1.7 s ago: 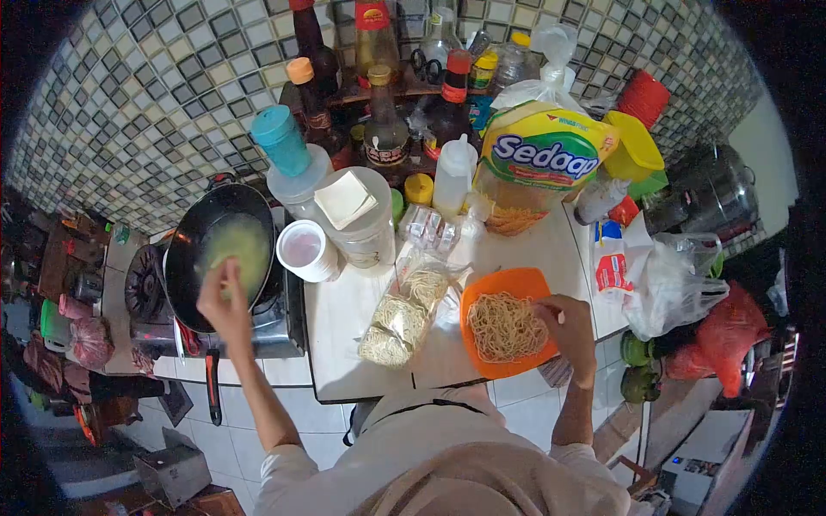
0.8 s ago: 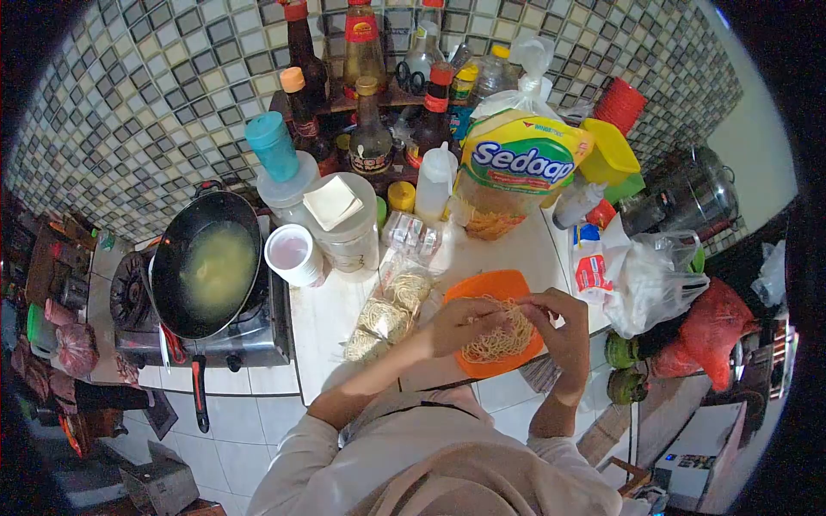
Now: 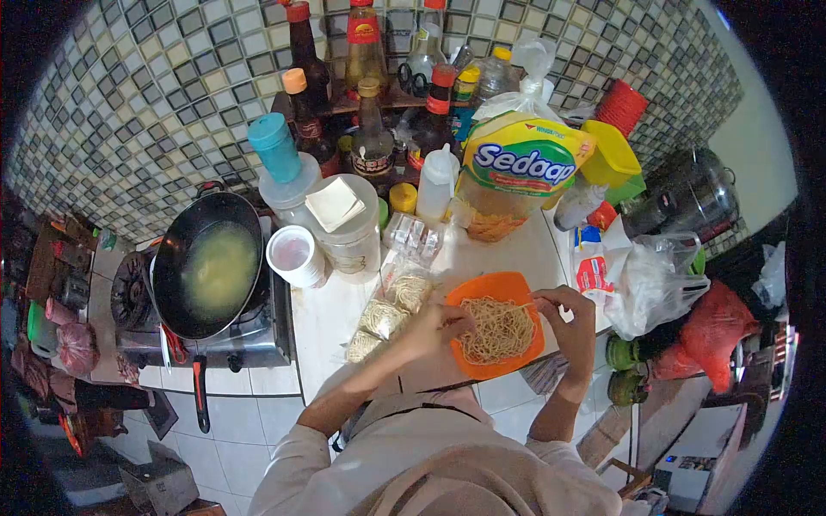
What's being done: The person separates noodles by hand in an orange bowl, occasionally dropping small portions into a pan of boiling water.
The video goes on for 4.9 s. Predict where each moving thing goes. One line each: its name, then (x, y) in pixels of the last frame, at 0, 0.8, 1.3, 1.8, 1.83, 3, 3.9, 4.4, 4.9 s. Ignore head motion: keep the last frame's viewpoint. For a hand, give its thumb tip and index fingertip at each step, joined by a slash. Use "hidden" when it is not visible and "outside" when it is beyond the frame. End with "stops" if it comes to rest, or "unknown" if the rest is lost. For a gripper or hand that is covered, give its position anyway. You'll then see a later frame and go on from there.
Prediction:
left hand: (469, 325)/(469, 327) (488, 326)/(487, 311) (508, 317)/(512, 322) (495, 316)/(494, 324) (495, 315)/(493, 322) (489, 318)/(487, 308) (488, 316)/(487, 311) (479, 304)/(478, 285) (493, 319)/(500, 327)
right hand: (539, 303)/(540, 292) (524, 325)/(530, 316) (506, 331)/(511, 313) (513, 323)/(517, 311) (515, 323)/(518, 312) (566, 290)/(570, 293) (509, 315)/(513, 313) (567, 297)/(567, 293) (509, 319)/(512, 307)

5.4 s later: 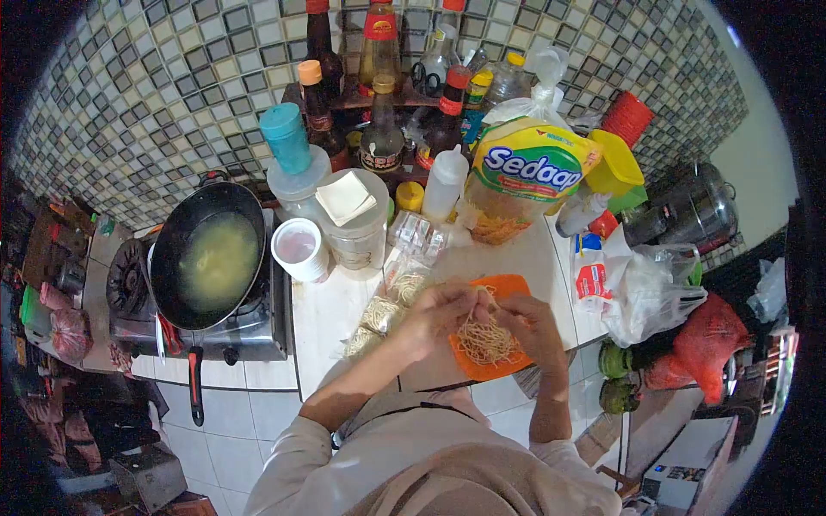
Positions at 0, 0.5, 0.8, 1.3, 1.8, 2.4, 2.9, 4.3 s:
left hand: (470, 296)/(485, 299) (471, 293)/(476, 282) (474, 310)/(481, 296) (460, 306)/(477, 311) (463, 297)/(469, 289) (472, 318)/(480, 320) (463, 306)/(475, 306) (465, 312)/(468, 300)
right hand: (499, 315)/(498, 310) (479, 322)/(478, 314) (478, 328)/(481, 316) (487, 310)/(489, 300) (473, 318)/(476, 306) (482, 317)/(486, 307) (484, 307)/(474, 304) (477, 326)/(479, 316)

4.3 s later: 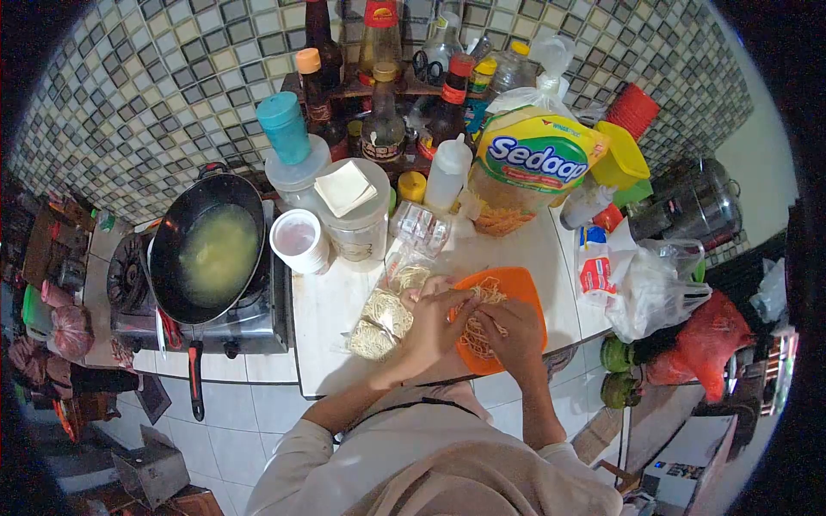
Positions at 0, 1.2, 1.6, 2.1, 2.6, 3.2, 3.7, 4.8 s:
pile of loose yellow noodles: (483, 325) (483, 325) (483, 325) (483, 325) (483, 325) (483, 325) (483, 325) (499, 314)
small bundle of noodle strands: (476, 297) (467, 294) (472, 303) (470, 306) (444, 323) (202, 231) (197, 218) hidden
left hand: (468, 306)/(471, 293) (458, 294)/(470, 295) (462, 318)/(467, 302) (459, 315)/(464, 301) (436, 340)/(442, 322) (202, 234)/(204, 234) (195, 217)/(192, 219) (310, 289)/(328, 299)
right hand: (480, 320)/(482, 309) (474, 308)/(470, 301) (467, 318)/(462, 313) (468, 320)/(476, 315) (446, 335)/(451, 327) (491, 293)/(494, 288) (493, 288)/(494, 281) (508, 316)/(509, 296)

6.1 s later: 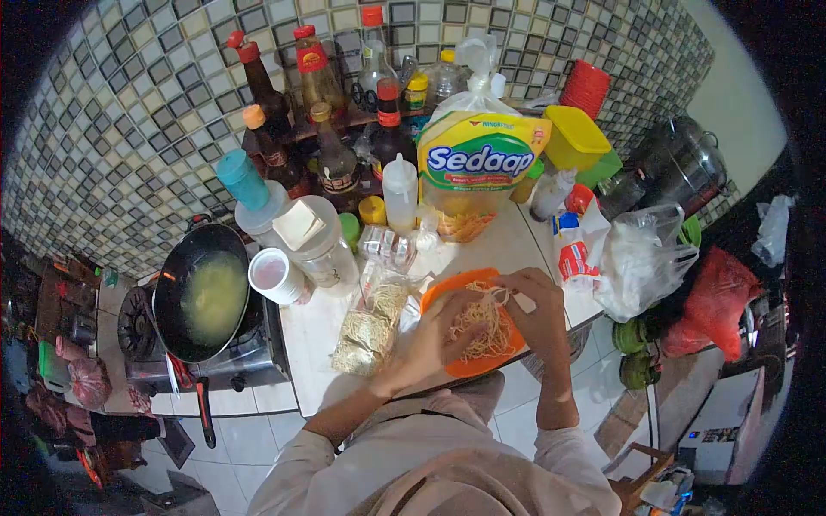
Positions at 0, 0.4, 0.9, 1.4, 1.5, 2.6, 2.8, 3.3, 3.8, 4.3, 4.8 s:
pile of loose yellow noodles: (483, 325) (475, 318) (458, 320) stops
small bundle of noodle strands: (497, 294) (490, 291) (485, 277) (522, 259) (529, 256) (499, 271) (493, 275) (475, 267) (476, 279) (481, 293) (461, 273)
left hand: (484, 327)/(480, 298) (467, 304)/(467, 293) (467, 275)/(476, 284) (511, 253)/(520, 261) (513, 252)/(522, 260) (488, 269)/(496, 275) (473, 269)/(480, 282) (459, 273)/(469, 285) (468, 288)/(472, 276) (476, 302)/(483, 310) (458, 277)/(471, 272)
right hand: (514, 299)/(503, 279) (505, 296)/(504, 279) (492, 291)/(497, 281) (490, 303)/(492, 284) (482, 308)/(483, 289) (493, 280)/(492, 258) (497, 286)/(491, 280) (485, 278)/(480, 279) (480, 298)/(482, 292) (488, 286)/(491, 278) (474, 291)/(472, 287)

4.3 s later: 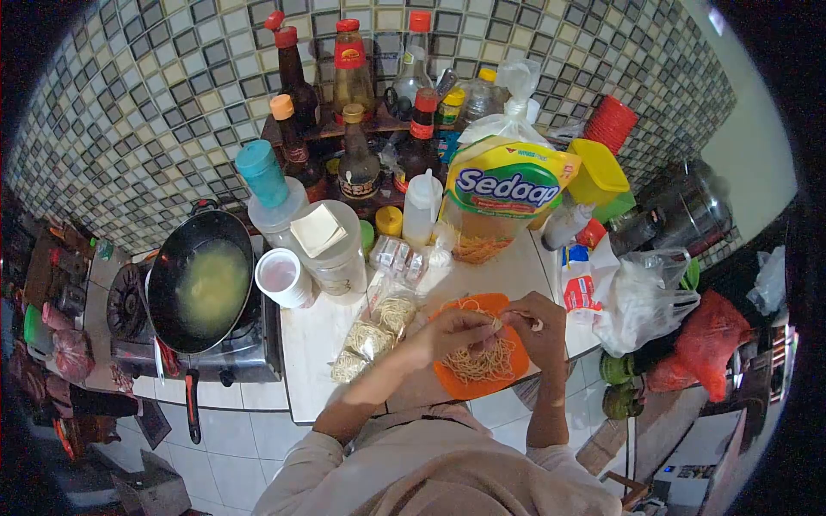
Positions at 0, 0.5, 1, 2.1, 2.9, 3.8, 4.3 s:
small bundle of noodle strands: (497, 322) (480, 300) (485, 320) (481, 313) (477, 312) (469, 304) (462, 300)
left hand: (493, 332)/(497, 339) (479, 305)/(491, 301) (477, 327)/(483, 315) (479, 324)/(480, 316) (467, 309)/(475, 316) (460, 301)/(474, 305) (450, 300)/(465, 302)
right hand: (504, 316)/(508, 309) (489, 319)/(488, 315) (497, 328)/(503, 322) (480, 337)/(485, 331) (488, 320)/(490, 325) (453, 351)/(451, 334) (469, 338)/(460, 339)

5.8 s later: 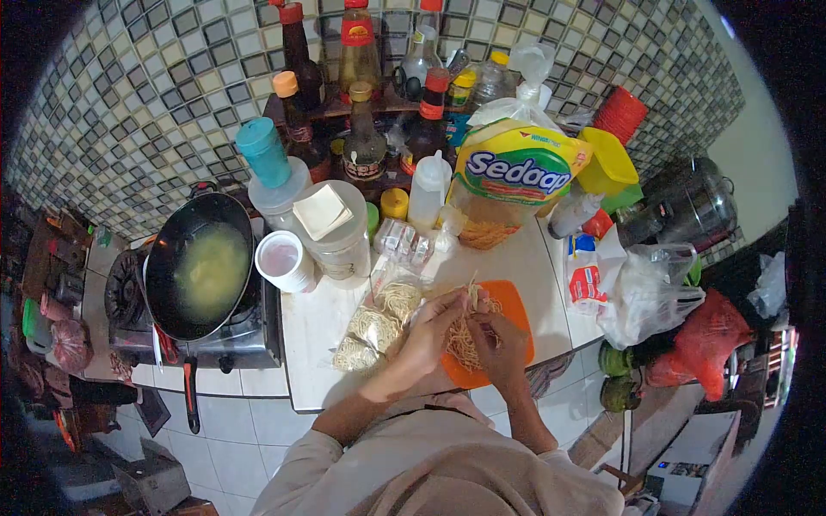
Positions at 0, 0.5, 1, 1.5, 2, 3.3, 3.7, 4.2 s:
small bundle of noodle strands: (472, 297) (487, 312) (474, 301) (467, 296) (295, 304) hidden hidden hidden
long bunch of noodle strands: hidden hidden hidden hidden hidden (501, 316) (532, 316) (569, 309)
left hand: (464, 298)/(480, 294) (479, 328)/(481, 332) (471, 312)/(471, 298) (458, 302)/(472, 295) (266, 299)/(292, 293) (297, 312)/(303, 316) (474, 348)/(469, 322) (518, 352)/(528, 334)
right hand: (470, 324)/(474, 320) (500, 308)/(501, 309) (482, 316)/(488, 313) (493, 316)/(494, 317) (507, 312)/(511, 311) (496, 316)/(499, 305) (548, 319)/(552, 308) (618, 294)/(623, 283)

